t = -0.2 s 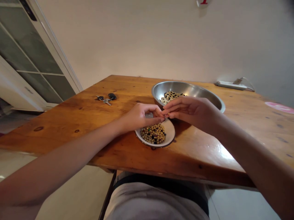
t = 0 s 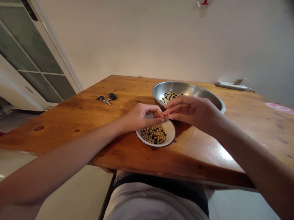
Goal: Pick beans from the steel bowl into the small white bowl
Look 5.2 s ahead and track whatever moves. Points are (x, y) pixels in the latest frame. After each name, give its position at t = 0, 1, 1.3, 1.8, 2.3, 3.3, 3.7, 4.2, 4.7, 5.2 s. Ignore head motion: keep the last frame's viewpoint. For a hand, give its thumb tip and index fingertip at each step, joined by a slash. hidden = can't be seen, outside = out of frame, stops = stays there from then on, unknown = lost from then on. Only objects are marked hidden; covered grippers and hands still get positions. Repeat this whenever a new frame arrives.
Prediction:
single yellow bean: hidden hidden (167, 114) hidden hidden hidden hidden (173, 110) hidden hidden
right hand: (169, 118)/(166, 110) (167, 119)/(165, 111) (167, 119)/(165, 104) (168, 116)/(166, 108) (168, 116)/(165, 109) (168, 117)/(168, 116) (170, 111)/(171, 109) (173, 108)/(174, 108) (170, 115)/(171, 111) (169, 118)/(170, 113)

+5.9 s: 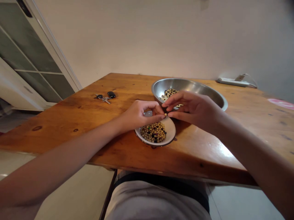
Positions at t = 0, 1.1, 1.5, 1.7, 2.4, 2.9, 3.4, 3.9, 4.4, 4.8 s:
small handful of yellow beans: hidden hidden hidden hidden (186, 103) (187, 102) (180, 102) (172, 100) (170, 105) (169, 106)
right hand: (168, 115)/(166, 106) (177, 96)/(174, 96) (190, 111)/(179, 118) (183, 113)/(187, 122) (191, 90)/(183, 99) (191, 92)/(185, 98) (185, 97)/(178, 98) (182, 98)/(173, 95) (178, 102)/(168, 99) (177, 103)/(168, 100)

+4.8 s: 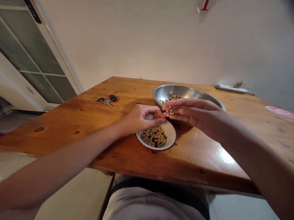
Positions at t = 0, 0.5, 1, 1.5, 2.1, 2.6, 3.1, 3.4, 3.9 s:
small handful of yellow beans: (170, 111) (171, 110) (172, 110) (172, 109) (173, 108) stops
left hand: (166, 122)/(163, 123) (167, 121)/(163, 123) (167, 120)/(163, 122) (168, 120)/(164, 121) (167, 119)/(164, 120) (168, 120)/(164, 119) (165, 120)/(159, 112) (165, 120)/(163, 109) (163, 118)/(165, 117)
right hand: (178, 109)/(169, 105) (181, 108)/(173, 104) (180, 107)/(172, 104) (179, 106)/(173, 103) (180, 106)/(172, 103) (181, 105)/(173, 101) (182, 104)/(173, 101) (181, 104)/(172, 102) (180, 106)/(172, 101)

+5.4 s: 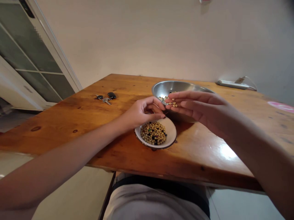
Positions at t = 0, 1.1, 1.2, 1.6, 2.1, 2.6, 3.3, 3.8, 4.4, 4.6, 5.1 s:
small handful of yellow beans: (174, 104) (168, 111) (168, 111) (168, 111) (167, 111) (167, 111) (169, 109) (169, 110) (170, 108) (171, 106) (172, 106)
left hand: (166, 118)/(162, 111) (167, 119)/(151, 114) (167, 118)/(151, 114) (167, 116)/(150, 113) (167, 116)/(151, 113) (168, 117)/(152, 114) (168, 118)/(155, 113) (168, 119)/(154, 112) stops
right hand: (181, 102)/(172, 99) (172, 111)/(161, 105) (171, 112)/(161, 106) (171, 112)/(161, 105) (171, 112)/(161, 106) (171, 113)/(160, 106) (174, 109)/(165, 103) (172, 111)/(163, 104) (172, 111)/(163, 103) (173, 108)/(166, 100) (174, 106)/(170, 101)

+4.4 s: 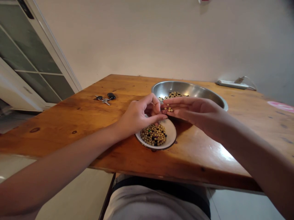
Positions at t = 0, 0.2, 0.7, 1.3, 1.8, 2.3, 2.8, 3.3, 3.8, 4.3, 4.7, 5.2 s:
left hand: (167, 119)/(156, 112) (166, 116)/(156, 110) (165, 114)/(155, 110) (167, 122)/(156, 117) (166, 123)/(153, 124) (164, 122)/(154, 125) (166, 121)/(155, 126) (165, 120)/(155, 126) (165, 121)/(159, 126) stops
right hand: (172, 111)/(163, 104) (173, 109)/(166, 101) (174, 107)/(169, 101) (175, 109)/(172, 104) (173, 111)/(168, 106) (173, 112)/(168, 108) (171, 112)/(166, 109) (171, 113)/(166, 108) (171, 112)/(167, 109) (171, 113)/(167, 109) (171, 112)/(166, 110) (170, 113)/(166, 111)

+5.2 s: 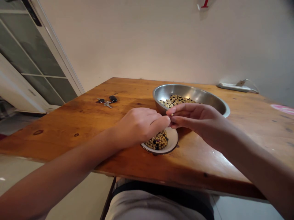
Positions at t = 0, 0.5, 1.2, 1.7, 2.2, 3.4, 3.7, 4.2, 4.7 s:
left hand: (167, 123)/(160, 129) (167, 124)/(155, 131) (163, 119)/(155, 125) (165, 121)/(156, 121) (166, 122)/(165, 115) (160, 124)/(158, 120) (161, 121)/(157, 121) (169, 119)/(167, 118) (169, 120)/(165, 119)
right hand: (171, 117)/(167, 114) (168, 122)/(166, 117) (170, 118)/(167, 113) (172, 115)/(170, 110) (180, 106)/(178, 102) (180, 106)/(179, 104) (178, 108)/(177, 105) (174, 116)/(175, 110) (174, 114)/(169, 110)

